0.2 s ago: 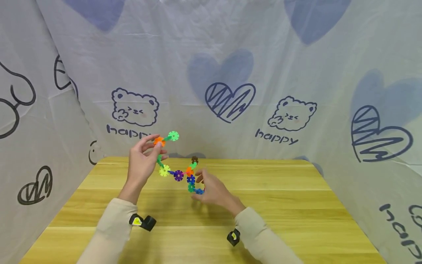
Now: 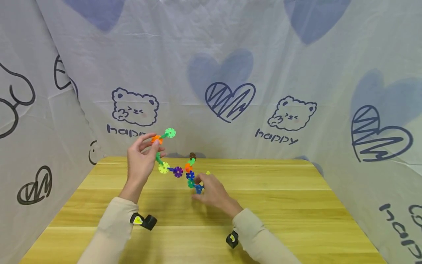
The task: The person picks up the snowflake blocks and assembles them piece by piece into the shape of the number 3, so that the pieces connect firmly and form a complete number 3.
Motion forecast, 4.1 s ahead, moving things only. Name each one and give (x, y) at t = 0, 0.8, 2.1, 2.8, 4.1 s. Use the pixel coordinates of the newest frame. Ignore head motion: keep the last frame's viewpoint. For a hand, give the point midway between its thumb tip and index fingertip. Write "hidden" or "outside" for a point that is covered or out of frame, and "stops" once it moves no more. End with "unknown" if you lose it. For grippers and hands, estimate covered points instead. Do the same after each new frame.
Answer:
multicolored snowflake block chain shaped like a 3: (188, 169) (192, 162) (201, 183) (209, 198) (212, 199)
light green snowflake block: (171, 133) (162, 143) (169, 188) (187, 182) (193, 182)
left hand: (160, 138) (158, 150) (173, 169) (190, 168) (195, 180)
right hand: (193, 186) (209, 168) (220, 178) (220, 204) (218, 208)

